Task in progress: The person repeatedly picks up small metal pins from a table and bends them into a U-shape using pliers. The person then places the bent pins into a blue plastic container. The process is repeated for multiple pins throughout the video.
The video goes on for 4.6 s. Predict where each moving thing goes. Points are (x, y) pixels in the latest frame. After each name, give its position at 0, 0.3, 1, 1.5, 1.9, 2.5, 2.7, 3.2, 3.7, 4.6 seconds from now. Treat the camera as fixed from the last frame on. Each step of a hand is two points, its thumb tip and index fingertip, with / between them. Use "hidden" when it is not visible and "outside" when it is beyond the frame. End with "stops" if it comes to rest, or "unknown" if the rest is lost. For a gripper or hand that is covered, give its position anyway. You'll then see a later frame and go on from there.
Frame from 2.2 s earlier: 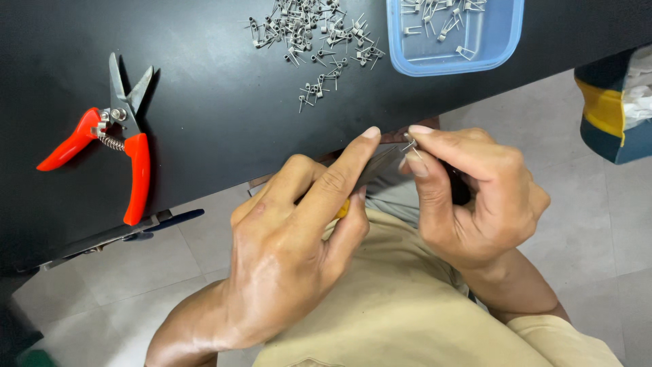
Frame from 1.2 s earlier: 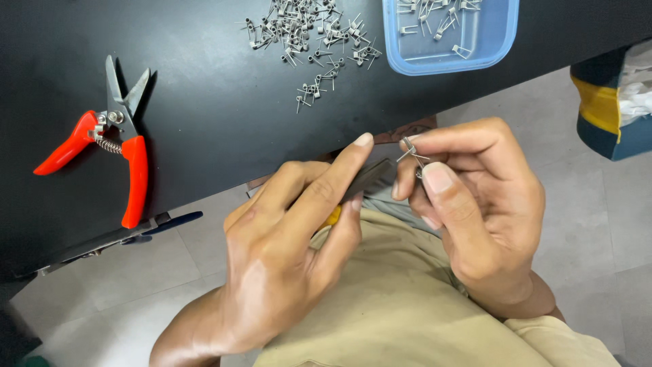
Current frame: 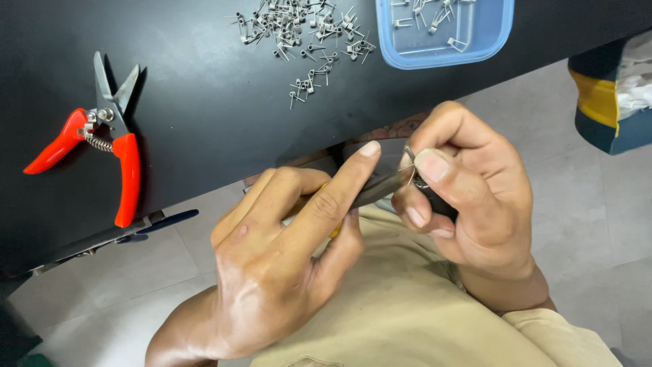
yellow and black pliers: (352, 201) (341, 197) (352, 196) (355, 201) (299, 157) (287, 147) (315, 185) (318, 170) (342, 187) (341, 198)
black-handled metal rod tool: (426, 190) (437, 184) (429, 157) (411, 168) (465, 119) (367, 147) (367, 156) (402, 135) (442, 181) (427, 190)
small coiled metal pin: (412, 163) (424, 158) (426, 158) (410, 169) (456, 72) hidden hidden hidden hidden hidden
small coiled metal pin: hidden hidden hidden hidden hidden hidden (341, 135) (396, 129) (396, 148) (404, 163)
left hand: (336, 186)/(365, 154) (328, 182)/(360, 146) (330, 181)/(364, 147) (328, 186)/(373, 157) (302, 150)/(312, 107) (322, 125)/(312, 125) (330, 144)/(331, 132) (342, 158)/(336, 118) (340, 184)/(361, 135) (353, 192)/(373, 155)
right hand: (424, 153)/(418, 167) (437, 151)/(429, 163) (437, 155)/(450, 159) (423, 170)/(433, 170) (476, 92)/(470, 67) (377, 148)/(347, 115) (380, 156)/(352, 122) (413, 136)/(396, 120) (406, 154)/(416, 139) (423, 160)/(416, 166)

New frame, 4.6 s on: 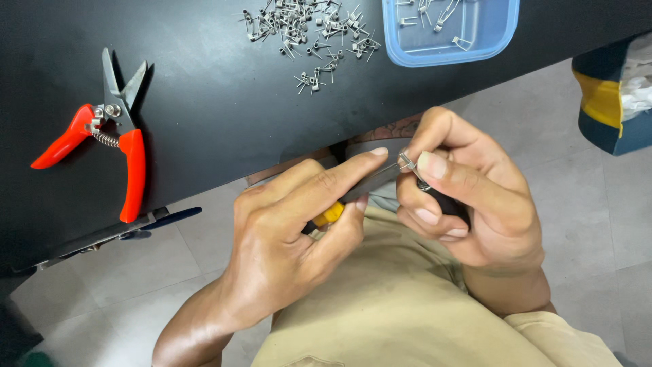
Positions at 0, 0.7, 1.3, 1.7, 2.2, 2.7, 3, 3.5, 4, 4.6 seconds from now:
yellow and black pliers: (344, 198) (366, 197) (364, 197) (362, 198) (365, 193) (291, 128) (292, 111) (306, 115) (239, 131) (305, 135)
black-handled metal rod tool: (430, 191) (430, 184) (440, 189) (431, 155) (423, 156) (497, 93) (425, 113) (371, 132) (330, 146) (411, 153)
small coiled metal pin: (407, 163) (423, 163) (426, 163) (428, 157) (421, 159) hidden hidden hidden hidden hidden
left hand: (356, 192)/(376, 155) (359, 183)/(387, 146) (342, 180)/(380, 150) (344, 188)/(372, 146) (347, 180)/(378, 145) (293, 126)/(301, 86) (286, 126)/(302, 93) (298, 123)/(307, 101) (270, 128)/(294, 127) (328, 128)/(307, 121)
right hand: (426, 160)/(419, 166) (443, 170)/(438, 163) (440, 152)/(430, 168) (439, 158)/(447, 157) (436, 155)/(442, 162) (511, 71)/(522, 14) (434, 111)/(419, 80) (380, 133)/(359, 113) (339, 145)/(312, 125) (412, 127)/(386, 111)

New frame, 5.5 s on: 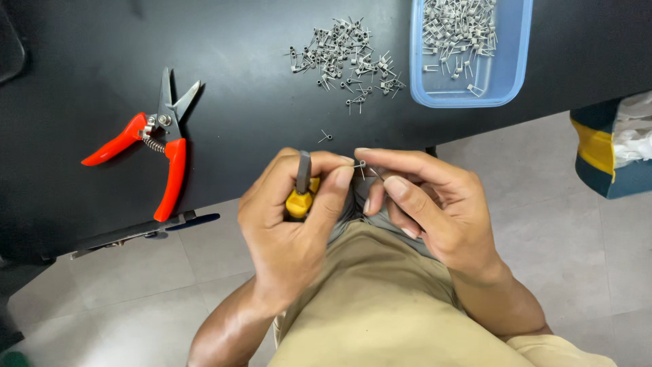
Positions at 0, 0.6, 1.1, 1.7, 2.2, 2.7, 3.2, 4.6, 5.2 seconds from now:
yellow and black pliers: (303, 186) (318, 192) (309, 182) (343, 201) (374, 210) (379, 227) (378, 227) (412, 218) (321, 154)
black-handled metal rod tool: (383, 179) (384, 191) (428, 164) (467, 182) (458, 203) (467, 214) (456, 224) (480, 188) (507, 124)
small coiled metal pin: (362, 165) (366, 177) (421, 160) (437, 162) (420, 181) (435, 186) (437, 198) (479, 190) hidden
small coiled metal pin: (328, 137) (328, 137) (328, 137) (328, 137) (328, 137) (328, 137) (328, 137) (328, 137) (349, 149)
left hand: (343, 168)/(342, 175) (356, 180)/(354, 192) (335, 190)/(329, 178) (356, 204)/(365, 164) (370, 213)/(391, 174) (388, 233)/(407, 191) (382, 229)/(410, 196) (381, 207)/(440, 181) (322, 149)/(340, 127)
right hand: (392, 181)/(366, 154) (387, 198)/(377, 173) (432, 159)/(418, 150) (441, 165)/(426, 148) (428, 177)/(425, 167) (446, 194)/(457, 186) (459, 201)/(452, 201) (490, 191)/(497, 192) (516, 120)/(524, 80)

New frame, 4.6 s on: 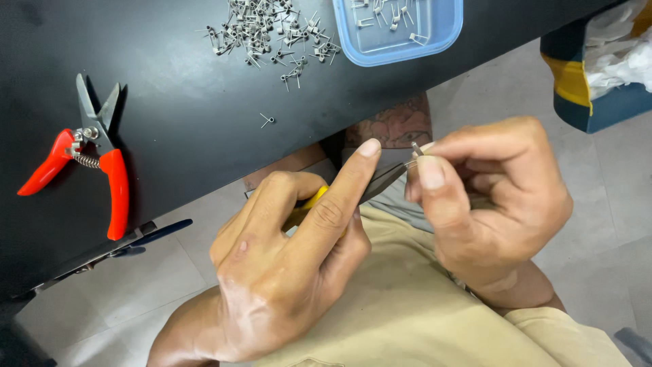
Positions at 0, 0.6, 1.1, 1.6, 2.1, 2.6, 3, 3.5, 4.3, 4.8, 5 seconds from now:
yellow and black pliers: (348, 198) (249, 143) (260, 147) (279, 160) (324, 182) (300, 218) (351, 200) (348, 211) (346, 201) (354, 197) (355, 196)
black-handled metal rod tool: (419, 152) (439, 74) (357, 163) (368, 163) (417, 161) (429, 175) (439, 187) (443, 186) (415, 177) (409, 160) (425, 186)
small coiled metal pin: (270, 120) (288, 131) (306, 142) (327, 154) (374, 138) (567, 76) (403, 154) (406, 157) stops
left hand: (320, 191)/(366, 152) (251, 138)/(263, 109) (292, 142)/(292, 139) (309, 154)/(311, 151) (322, 180)/(333, 134) (300, 206)/(317, 168) (336, 187)/(363, 148) (340, 200)/(357, 160) (334, 193)/(357, 158) (334, 178)/(369, 146) (328, 179)/(369, 150)
right hand: (427, 153)/(439, 153) (446, 67)/(451, 19) (326, 154)/(329, 147) (334, 159)/(335, 132) (380, 136)/(392, 130) (563, 100)/(562, 72) (409, 161)/(432, 149) (416, 164)/(431, 152) (428, 169)/(425, 154) (423, 161)/(426, 158) (426, 156)/(420, 162)

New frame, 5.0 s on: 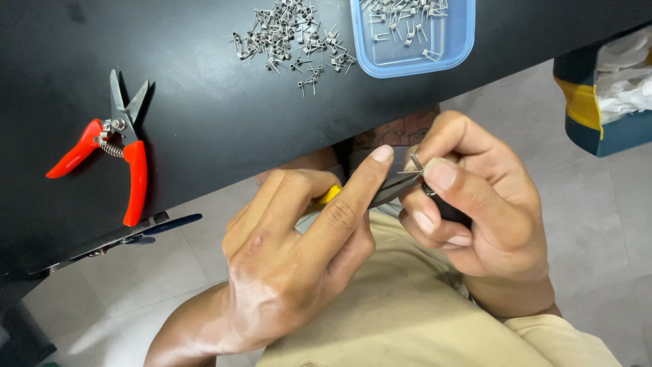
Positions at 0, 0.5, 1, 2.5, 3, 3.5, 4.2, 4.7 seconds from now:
yellow and black pliers: (365, 200) (340, 200) (345, 203) (352, 256) (382, 218) (381, 215) (379, 211) (182, 175)
black-handled metal rod tool: (433, 195) (439, 189) (397, 175) (479, 184) (479, 204) (472, 200) (460, 170) (452, 152)
red-handled snips: (118, 125) (118, 125) (118, 125) (383, 214) (456, 193) (446, 195) (441, 191) (196, 126)
small coiled metal pin: (418, 168) (398, 160) (394, 177) (530, 132) (527, 141) (523, 141) (511, 138) hidden
left hand: (340, 183)/(381, 157) (320, 187)/(352, 153) (319, 191)/(359, 163) (382, 278)/(387, 195) (464, 251)/(439, 172) (454, 249)/(428, 177) (446, 245)/(427, 173) (232, 156)/(171, 124)
right hand: (436, 167)/(429, 172) (406, 162)/(423, 157) (407, 179)/(416, 176) (523, 149)/(507, 167) (529, 165)/(509, 173) (525, 160)/(498, 174) (514, 158)/(488, 172) (458, 121)/(463, 73)

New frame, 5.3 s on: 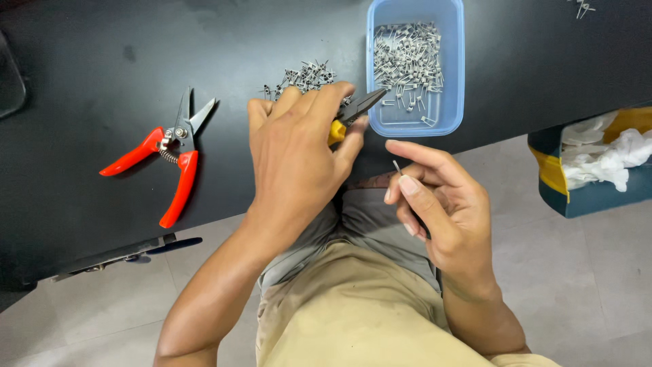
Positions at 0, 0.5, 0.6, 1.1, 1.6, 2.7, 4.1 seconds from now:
yellow and black pliers: (348, 116) (299, 151) (265, 162) (248, 165) (237, 174) (313, 205) (337, 226)
black-handled metal rod tool: (407, 194) (430, 196) (444, 188) (411, 165) (345, 183) (393, 195) (397, 212)
small coiled metal pin: hidden hidden hidden hidden hidden (359, 173) (392, 192)
left hand: (359, 118)/(349, 95) (299, 155)/(299, 142) (266, 167)/(281, 148) (252, 176)/(260, 148) (249, 166)/(250, 162) (318, 213)/(325, 169) (331, 226)/(349, 195)
right hand: (405, 178)/(392, 148) (429, 176)/(416, 153) (448, 169)/(438, 141) (416, 170)/(407, 139) (352, 191)/(334, 170) (366, 178)/(374, 171) (410, 202)/(410, 193)

